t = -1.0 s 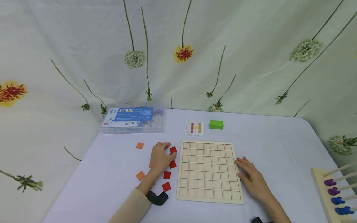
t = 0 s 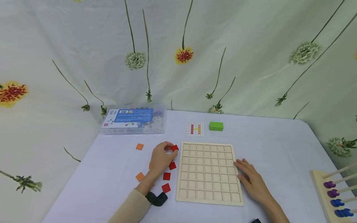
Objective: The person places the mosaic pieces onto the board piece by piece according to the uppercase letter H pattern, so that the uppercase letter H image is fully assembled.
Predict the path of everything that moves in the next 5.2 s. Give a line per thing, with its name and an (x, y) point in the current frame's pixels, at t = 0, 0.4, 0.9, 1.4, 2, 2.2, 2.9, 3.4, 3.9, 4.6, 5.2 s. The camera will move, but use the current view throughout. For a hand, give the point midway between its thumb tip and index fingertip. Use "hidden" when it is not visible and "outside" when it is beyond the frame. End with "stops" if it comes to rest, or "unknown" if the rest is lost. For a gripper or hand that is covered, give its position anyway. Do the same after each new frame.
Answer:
red square tile: (175, 148) (190, 149) (200, 152) stops
red square tile: (170, 158) (170, 158) (170, 158) (170, 158) (170, 158) (170, 158) (170, 158) (170, 158) (170, 158) (171, 157) (170, 150)
left hand: (169, 148) (184, 149) (194, 152) (194, 153) (186, 147) (174, 145) (162, 154) (163, 156) (163, 157) (164, 157) (164, 151)

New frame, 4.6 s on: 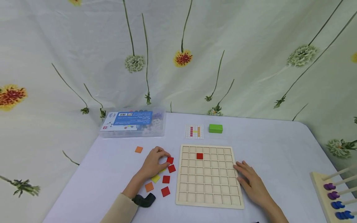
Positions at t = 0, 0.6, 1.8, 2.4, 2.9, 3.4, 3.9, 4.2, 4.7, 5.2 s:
red square tile: (170, 160) (169, 153) (200, 163) stops
red square tile: (172, 168) (172, 168) (172, 168) (172, 168) (172, 168) (172, 168) (172, 168) (172, 168) (172, 167) (178, 163)
left hand: (163, 160) (163, 154) (193, 161) (174, 154) (163, 163) (166, 167) (166, 168) (165, 168) (165, 167) (172, 163)

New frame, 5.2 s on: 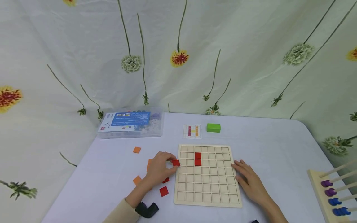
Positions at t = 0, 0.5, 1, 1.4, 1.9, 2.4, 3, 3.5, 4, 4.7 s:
red square tile: (176, 163) (196, 166) (198, 169) stops
red square tile: (166, 180) (166, 180) (166, 180) (166, 180) (166, 180) (166, 180) (166, 180) (165, 178) (167, 175) (199, 177)
left hand: (170, 163) (190, 166) (192, 169) (186, 165) (158, 174) (158, 177) (158, 179) (158, 179) (161, 175) (192, 177)

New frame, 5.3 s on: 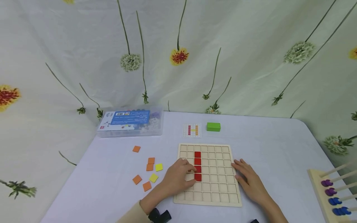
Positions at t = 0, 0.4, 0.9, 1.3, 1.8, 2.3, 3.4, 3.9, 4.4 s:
red square tile: (164, 191) (164, 191) (164, 191) (164, 191) (164, 190) (163, 189) (198, 185) stops
left hand: (188, 175) (159, 177) (156, 186) (157, 188) (157, 190) (156, 189) (191, 185) (192, 186) (165, 164)

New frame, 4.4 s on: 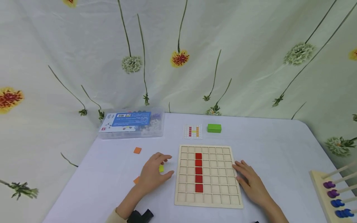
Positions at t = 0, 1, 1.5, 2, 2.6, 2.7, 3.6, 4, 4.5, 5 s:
yellow square tile: (161, 168) (161, 168) (160, 168) (160, 168) (173, 163) (179, 163) (207, 170) stops
left hand: (166, 165) (154, 169) (154, 169) (153, 169) (167, 164) (173, 164) (201, 170) (200, 170) (171, 172) (147, 177)

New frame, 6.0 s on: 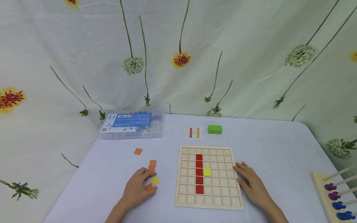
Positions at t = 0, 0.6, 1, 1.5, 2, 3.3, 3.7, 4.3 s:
yellow square tile: (156, 181) (155, 181) (158, 179) (171, 172) (208, 167) (215, 172) stops
left hand: (149, 181) (149, 181) (151, 181) (165, 172) (200, 169) (200, 167) (160, 150) (131, 146)

